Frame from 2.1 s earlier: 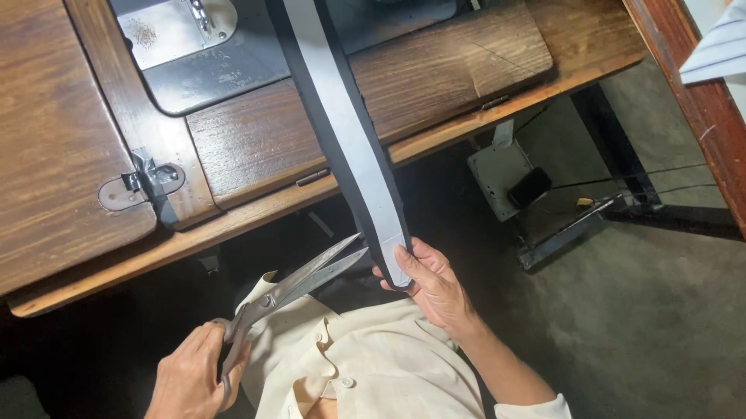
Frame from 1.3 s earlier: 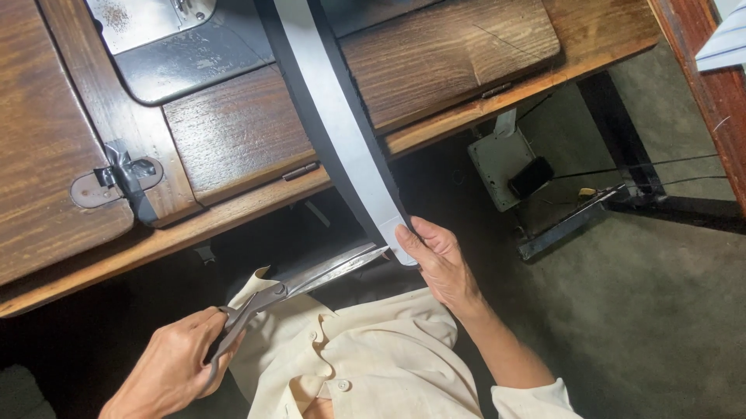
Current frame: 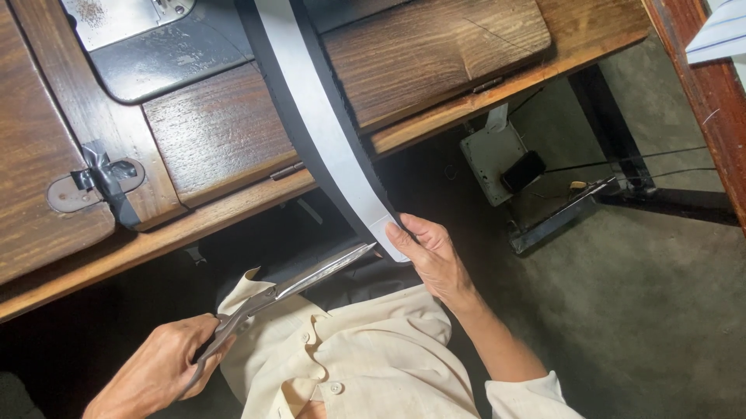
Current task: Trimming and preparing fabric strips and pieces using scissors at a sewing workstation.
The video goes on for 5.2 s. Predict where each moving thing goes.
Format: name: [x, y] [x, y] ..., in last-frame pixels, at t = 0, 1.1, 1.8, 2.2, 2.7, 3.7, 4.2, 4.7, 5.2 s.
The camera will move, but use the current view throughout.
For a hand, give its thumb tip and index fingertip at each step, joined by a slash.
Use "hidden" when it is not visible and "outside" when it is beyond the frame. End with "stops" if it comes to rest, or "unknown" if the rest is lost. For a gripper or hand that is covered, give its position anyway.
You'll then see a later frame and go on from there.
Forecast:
large metal tailor's scissors: [263, 300] [249, 305] [245, 321] [247, 316] [259, 306] outside outside hidden hidden
black fabric strip with white interfacing: [317, 107] [335, 106] [329, 96] [328, 99] [321, 101] [427, 39] [316, 177] outside [44, 415]
left hand: [224, 340]/[197, 360] [217, 360]/[212, 366] [196, 347]/[189, 355] [194, 343]/[188, 352] [203, 357]/[205, 342] outside outside outside outside
right hand: [388, 228]/[372, 220] [385, 221]/[369, 221] [355, 227]/[332, 259] [351, 231]/[329, 256] [344, 241]/[322, 252] [501, 178]/[492, 180] [311, 162]/[295, 164] outside [3, 367]/[22, 357]

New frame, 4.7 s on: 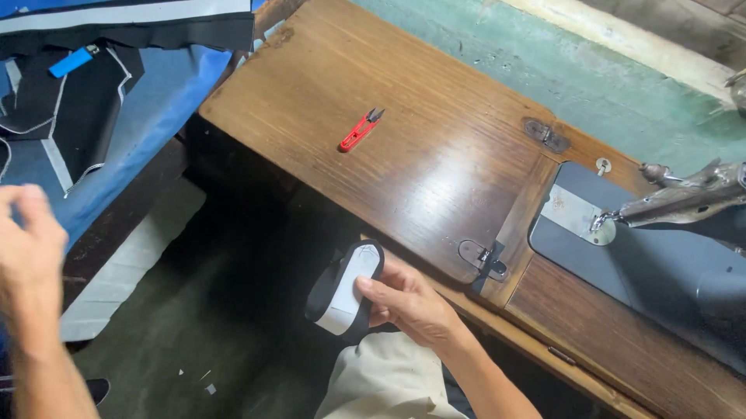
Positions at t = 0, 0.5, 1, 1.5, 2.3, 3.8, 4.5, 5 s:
black fabric strip with white interfacing: [345, 297] [330, 310] [365, 301] [374, 314] [380, 317] [408, 318] [415, 314] [414, 316]
left hand: [29, 191]/[25, 197] [325, 310]/[318, 325] [362, 304]/[363, 307] [378, 307]/[375, 310] [379, 308]/[377, 316] [407, 329]/[407, 321] [412, 324]/[417, 316] [414, 325]/[407, 301]
right hand: [361, 281]/[348, 266] [359, 277]/[348, 271] [372, 294]/[363, 294] [379, 294]/[375, 312] [385, 313]/[386, 312] [415, 312]/[403, 302] [422, 303]/[397, 304] [422, 310]/[398, 314]

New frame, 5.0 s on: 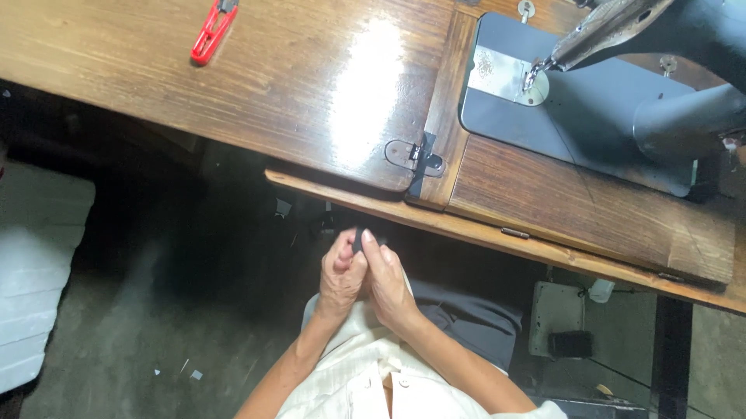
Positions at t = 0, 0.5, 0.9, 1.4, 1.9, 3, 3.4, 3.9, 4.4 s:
black fabric strip with white interfacing: [359, 241] [358, 239] [350, 237] [341, 241] hidden [314, 244] [299, 264] [280, 290] [289, 276]
left hand: [364, 250]/[349, 228] [356, 243]/[357, 244] [353, 244]/[345, 243] [311, 260]/[286, 210] [320, 237]/[295, 192] [277, 263]/[246, 206] [282, 238]/[246, 194] [160, 269]/[230, 204] [271, 279]/[269, 251]
right hand: [363, 233]/[340, 246] [370, 220]/[336, 243] [349, 222]/[344, 225] [343, 206]/[329, 235] [346, 214]/[327, 242] [311, 214]/[299, 224] [296, 219]/[282, 235] [292, 285]/[283, 278] [311, 260]/[314, 278]

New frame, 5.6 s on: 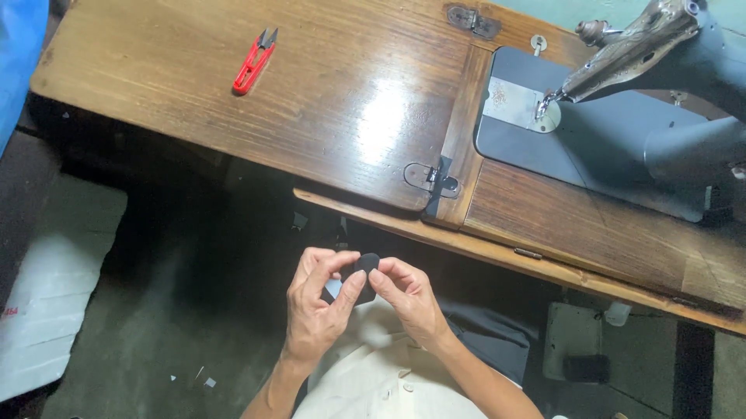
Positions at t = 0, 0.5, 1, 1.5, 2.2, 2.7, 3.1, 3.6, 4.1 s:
black fabric strip with white interfacing: [356, 283] [386, 272] [434, 247] [474, 225] [503, 198] [517, 191] [493, 202] [501, 198] [538, 209]
left hand: [363, 278]/[358, 257] [390, 259]/[391, 263] [450, 255]/[443, 254] [489, 235]/[476, 239] [510, 184]/[505, 185] [511, 167]/[513, 168] [510, 174]/[508, 173] [505, 163]/[493, 157] [521, 237]/[489, 246]
right hand: [372, 274]/[366, 278] [397, 272]/[396, 256] [474, 257]/[469, 233] [488, 221]/[484, 221] [516, 186]/[505, 189] [526, 177]/[516, 175] [527, 176]/[500, 172] [528, 169]/[520, 172] [571, 173]/[553, 169]

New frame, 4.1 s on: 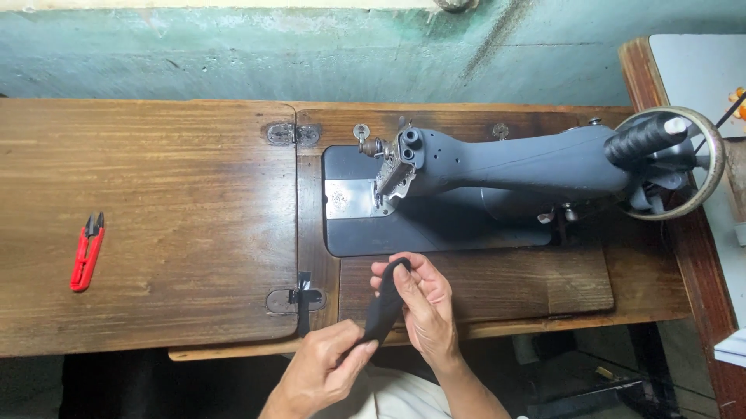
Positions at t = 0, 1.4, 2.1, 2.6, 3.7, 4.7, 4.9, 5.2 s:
black fabric strip with white interfacing: [382, 310] [345, 320] [344, 333] [332, 343] [340, 333] [341, 362] stops
slim metal tweezers: hidden [140, 66] [324, 304] [307, 287] [315, 300] [291, 318] [270, 314] [275, 316]
left hand: [373, 343]/[348, 360] [131, 80]/[144, 71] [325, 317]/[328, 327] [313, 304]/[317, 322] [326, 314]/[328, 330] [321, 338]/[325, 325] [298, 327]/[301, 340] [304, 329]/[300, 305]
right hand: [398, 270]/[390, 261] [355, 265]/[349, 252] [348, 303]/[341, 285] [338, 311]/[328, 293] [343, 312]/[338, 291] [337, 336]/[330, 297] [343, 323]/[336, 325] [344, 321]/[339, 321]

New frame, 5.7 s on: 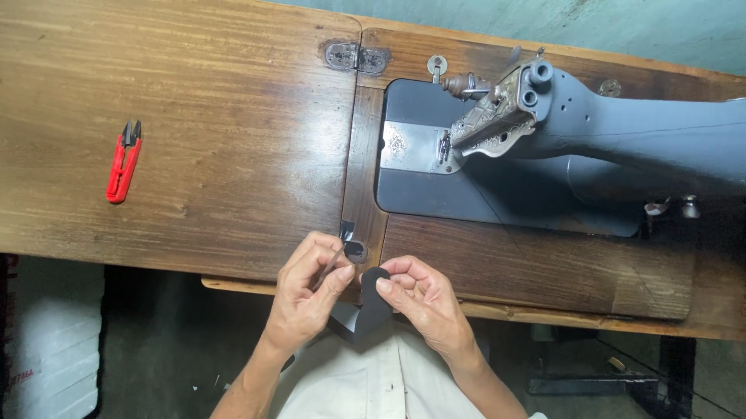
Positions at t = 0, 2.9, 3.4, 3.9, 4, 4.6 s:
black fabric strip with white interfacing: [366, 324] hidden hidden outside outside [644, 415]
slim metal tweezers: [329, 268] outside stops
left hand: [349, 269]/[345, 278] [302, 77]/[315, 50] [370, 327]/[386, 305] [434, 414]/[446, 397] outside/[434, 390] outside

